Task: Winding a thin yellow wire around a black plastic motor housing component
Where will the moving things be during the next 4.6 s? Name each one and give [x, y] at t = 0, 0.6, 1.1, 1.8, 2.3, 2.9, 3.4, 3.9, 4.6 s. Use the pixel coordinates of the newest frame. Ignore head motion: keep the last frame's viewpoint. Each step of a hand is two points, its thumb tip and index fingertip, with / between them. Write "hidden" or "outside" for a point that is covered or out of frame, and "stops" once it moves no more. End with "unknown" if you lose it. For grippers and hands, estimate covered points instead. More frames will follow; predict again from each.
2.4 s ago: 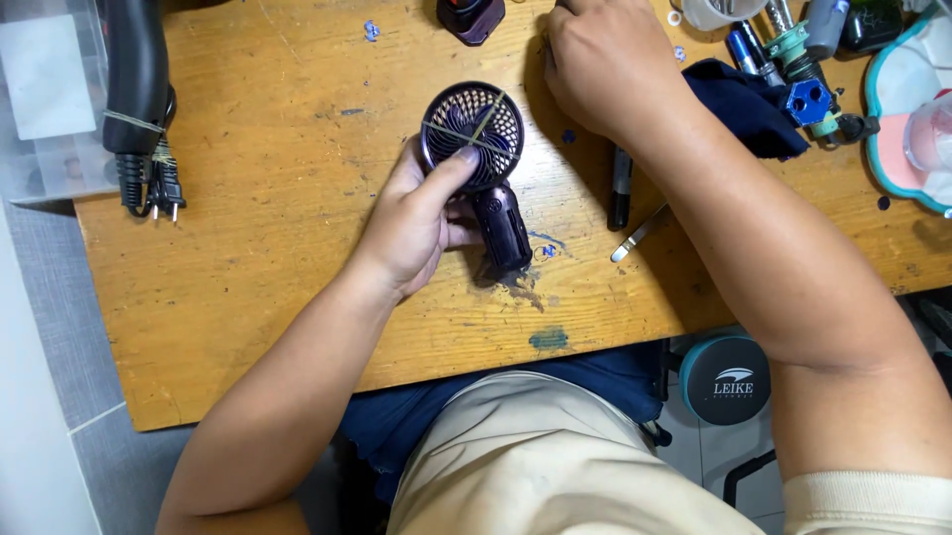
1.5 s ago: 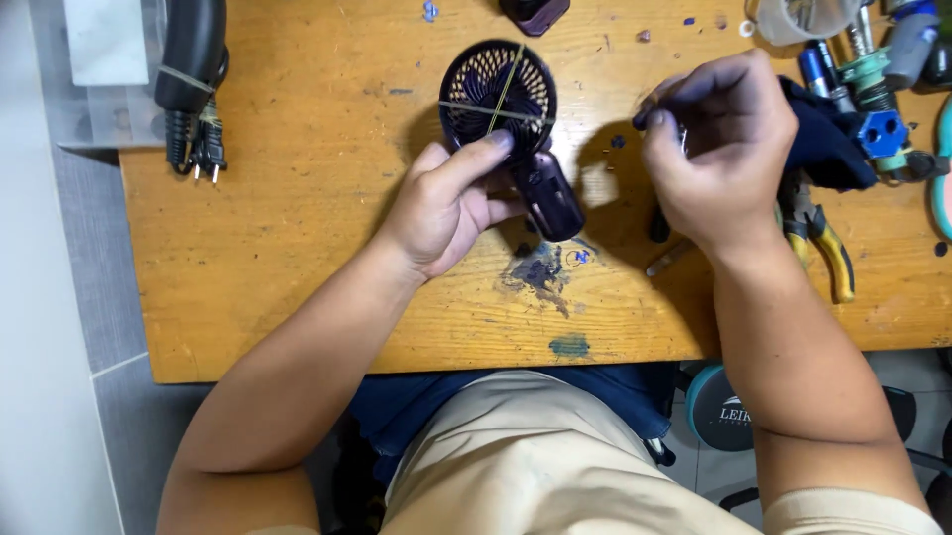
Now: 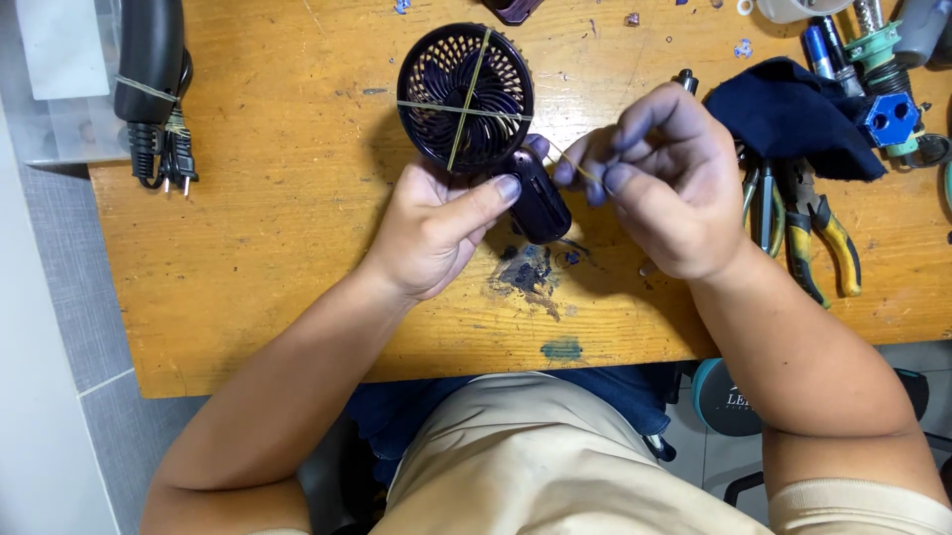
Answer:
dark purple handheld fan: [483, 126] [446, 107] [483, 115] [517, 172] [524, 193] [515, 178] [422, 68] [457, 111] [442, 110]
thin yellow rubber band: [574, 165] [565, 198] [583, 160] [580, 88] [591, 149] [591, 149] [597, 132] [605, 112] [658, 90]
left hand: [515, 188]/[529, 146] [486, 160]/[480, 116] [496, 164]/[497, 136] [520, 203]/[500, 135] [510, 214]/[501, 155] [511, 198]/[507, 144] [423, 110]/[430, 85] [432, 137]/[454, 108] [416, 140]/[442, 106]
right hand: [617, 170]/[627, 146] [558, 251]/[590, 62] [565, 177]/[607, 70] [601, 117]/[570, 86] unknown

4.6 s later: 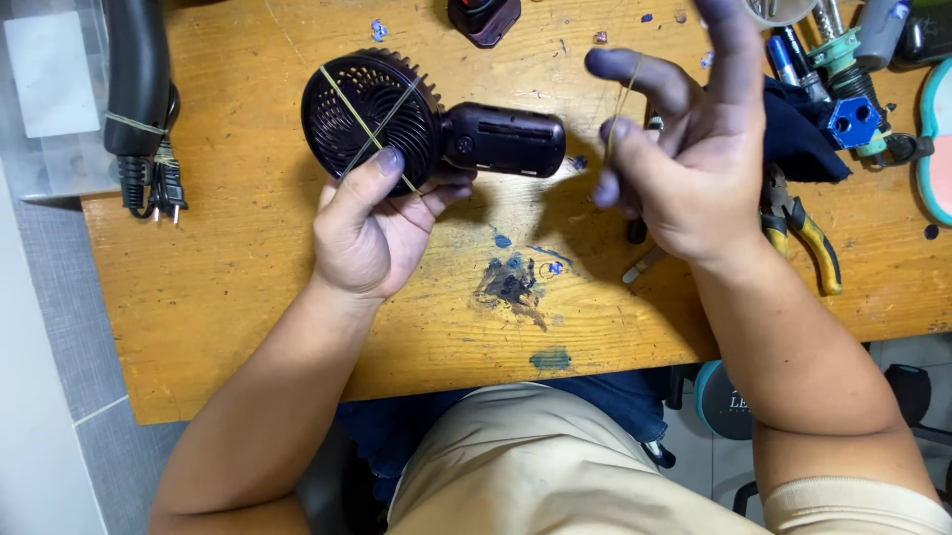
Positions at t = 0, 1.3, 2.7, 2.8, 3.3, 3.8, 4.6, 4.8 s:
dark purple handheld fan: [419, 131] [489, 217] [476, 252] [473, 247] [449, 221] [473, 231] [453, 234] [454, 247]
thin yellow rubber band: [622, 104] [519, 235] [504, 216] [500, 216] [485, 179] [505, 195] [503, 203] [507, 217]
left hand: [395, 160]/[419, 127] [503, 234]/[521, 184] [474, 233]/[508, 199] [465, 226]/[500, 194] [446, 188]/[474, 168] [480, 201]/[502, 187] [450, 208]/[486, 193] [453, 215]/[492, 203]
right hand: [613, 119]/outside [512, 256]/[546, 132] [547, 219]/[544, 229] [543, 223]/[539, 236] [562, 216]/[572, 239] [544, 212]/[533, 218] [553, 223]/[558, 245] [552, 234]/[555, 254]

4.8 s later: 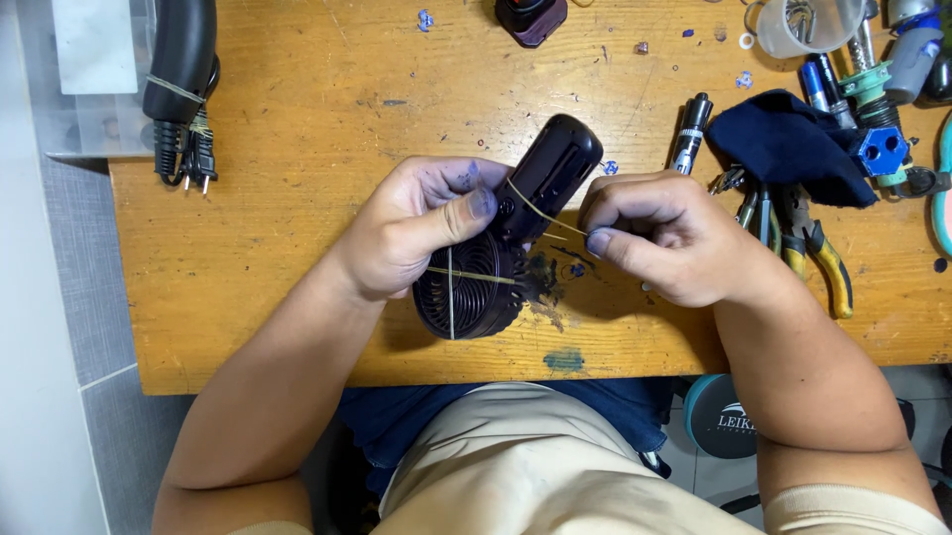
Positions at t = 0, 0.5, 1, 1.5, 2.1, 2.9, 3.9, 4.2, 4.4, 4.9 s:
dark purple handheld fan: [498, 238] [504, 350] [521, 286] [527, 253] [526, 237] [528, 260] [527, 244] [523, 250] [509, 246] [493, 221]
thin yellow rubber band: [544, 214] [553, 339] [546, 275] [546, 236] [552, 225] [562, 227] [557, 206] [544, 218] [535, 223] [521, 198]
left hand: [502, 206]/[539, 197] [535, 350]/[553, 330] [535, 293]/[526, 278] [543, 271]/[544, 214] [549, 255]/[548, 195] [520, 230]/[552, 206] [529, 220]/[558, 199] [535, 232]/[560, 203] [537, 245]/[544, 200] [521, 210]/[520, 186]
right hand: [587, 234]/[588, 255] [583, 275]/[592, 301] [585, 313]/[539, 260] [568, 278]/[547, 250] [586, 258]/[573, 242] [604, 242]/[624, 216] [574, 211]/[580, 216] [572, 225]/[575, 226] [565, 242]/[588, 247] [595, 231]/[611, 267]

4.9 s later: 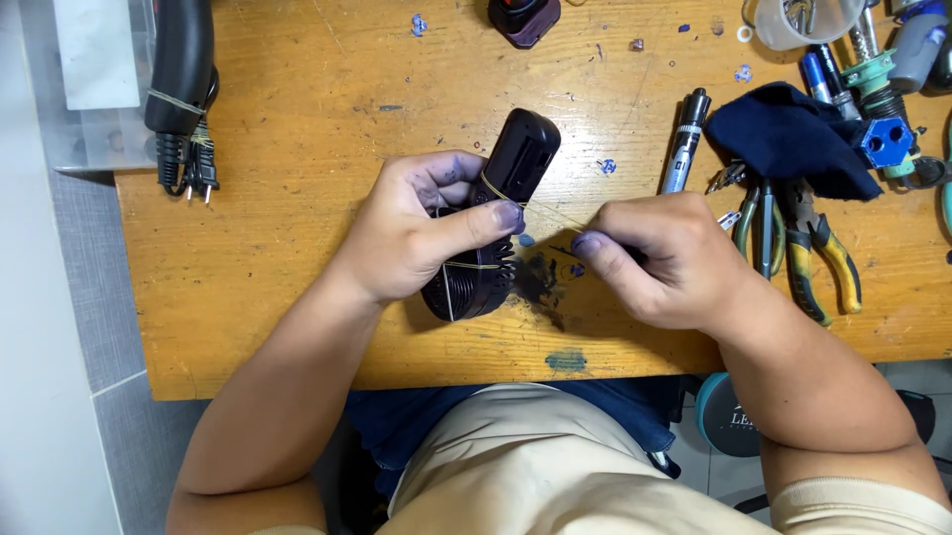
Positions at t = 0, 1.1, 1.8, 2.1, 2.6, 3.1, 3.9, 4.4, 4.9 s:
dark purple handheld fan: [486, 226] [518, 338] [517, 311] [515, 299] [519, 244] [507, 215] [508, 217] [518, 234] [519, 231]
thin yellow rubber band: [515, 202] [558, 325] [541, 309] [538, 298] [540, 233] [526, 179] [529, 185] [548, 209] [547, 208]
left hand: [514, 215]/[514, 190] [543, 322]/[567, 318] [531, 321]/[533, 306] [528, 307]/[541, 287] [541, 270]/[533, 200] [508, 203]/[507, 158] [512, 198]/[500, 170] [526, 217]/[531, 178] [521, 213]/[528, 174]
right hand: [589, 233]/[606, 268] [559, 258]/[586, 299] [651, 333]/[545, 290] [674, 359]/[535, 287] [573, 289]/[553, 256] [593, 255]/[587, 239] [581, 275]/[605, 264] [587, 354]/[567, 245] [560, 266]/[568, 238]

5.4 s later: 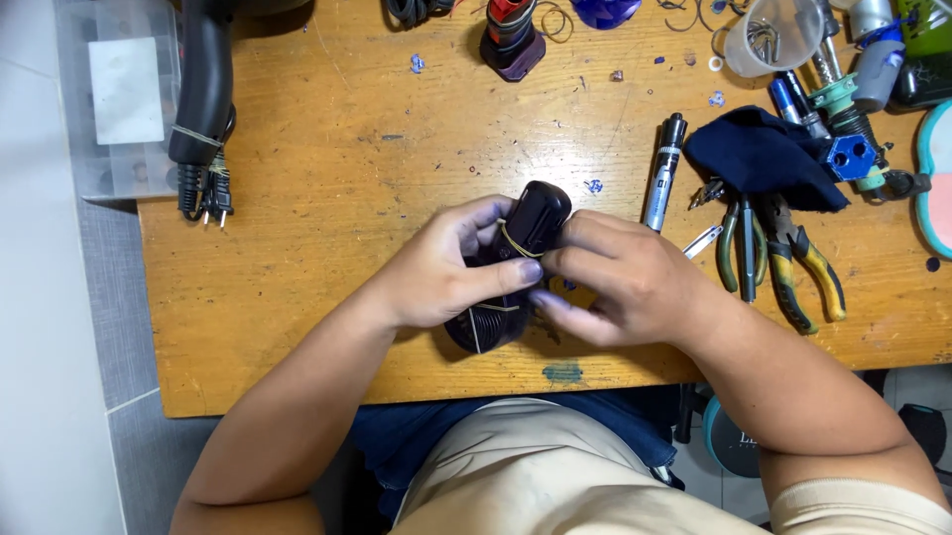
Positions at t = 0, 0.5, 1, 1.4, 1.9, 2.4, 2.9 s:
dark purple handheld fan: [504, 270] [497, 247] [506, 279] [515, 274] [515, 236] [524, 256] [521, 277]
thin yellow rubber band: [519, 245] [510, 234] [572, 273] [547, 266] [529, 250] [542, 256] [538, 284]
left hand: [537, 271]/[547, 226] [520, 247]/[518, 193] [540, 288]/[529, 244] [514, 296]/[531, 277] [508, 236]/[529, 216] [541, 290]/[538, 220] [541, 312]/[559, 251]
right hand: [535, 294]/[547, 274] [595, 275]/[625, 303] [680, 173]/[657, 264] [651, 236]/[564, 245] [551, 289]/[547, 202] [574, 283]/[534, 216] [597, 332]/[545, 255]

